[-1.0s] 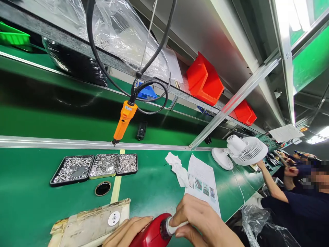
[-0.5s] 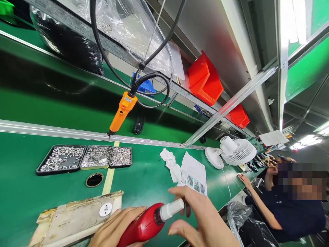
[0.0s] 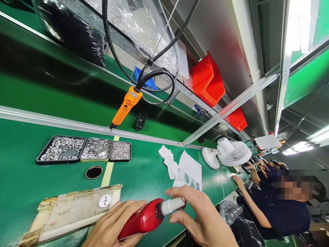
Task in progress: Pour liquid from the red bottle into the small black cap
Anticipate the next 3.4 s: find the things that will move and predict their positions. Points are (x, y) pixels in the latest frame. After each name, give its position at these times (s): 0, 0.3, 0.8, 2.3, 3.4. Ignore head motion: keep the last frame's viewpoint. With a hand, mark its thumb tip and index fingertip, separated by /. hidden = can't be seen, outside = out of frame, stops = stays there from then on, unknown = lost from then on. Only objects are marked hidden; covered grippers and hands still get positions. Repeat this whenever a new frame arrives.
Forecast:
red plastic bottle: hidden (142, 219) (143, 219) (151, 225) (152, 221)
white nozzle cap: (173, 205) (171, 204) (172, 202) (183, 212) (179, 206)
right hand: (168, 217)/(167, 198) (155, 219)/(163, 208) (163, 211)/(163, 206) (172, 228)/(168, 217) (171, 225)/(172, 195)

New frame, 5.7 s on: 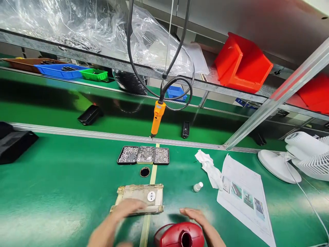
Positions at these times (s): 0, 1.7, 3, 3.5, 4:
red plastic bottle: (180, 236) (189, 235) outside outside outside
small round black cap: (144, 172) (134, 191) outside stops
left hand: (130, 232)/(139, 199) (132, 199)/(137, 184) outside/(197, 235) outside/(197, 234) outside/(198, 235)
right hand: outside/(185, 214) outside/(183, 222) outside outside outside

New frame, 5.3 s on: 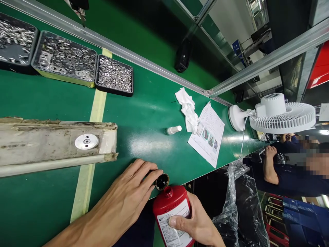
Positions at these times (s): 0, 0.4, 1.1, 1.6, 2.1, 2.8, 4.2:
right hand: (170, 224)/(168, 203) (172, 226)/(167, 202) (171, 224)/(167, 200) (172, 223)/(168, 199) (172, 221)/(168, 199) (171, 221)/(168, 200) (173, 217)/(171, 196)

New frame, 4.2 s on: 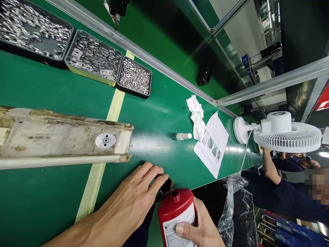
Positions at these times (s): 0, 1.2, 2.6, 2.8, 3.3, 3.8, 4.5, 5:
right hand: (178, 227)/(174, 204) (183, 226)/(182, 193) (176, 225)/(173, 208) (175, 225)/(172, 208) (175, 225)/(170, 205) (175, 223)/(171, 206) (178, 222)/(174, 201) (182, 228)/(180, 195)

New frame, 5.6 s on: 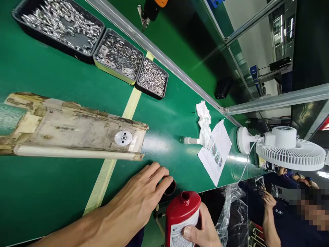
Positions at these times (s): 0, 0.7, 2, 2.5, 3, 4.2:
red plastic bottle: (183, 220) (180, 222) (182, 214) hidden hidden (216, 198)
right hand: (188, 231)/(182, 200) (181, 230)/(181, 198) (177, 221)/(174, 198) unknown

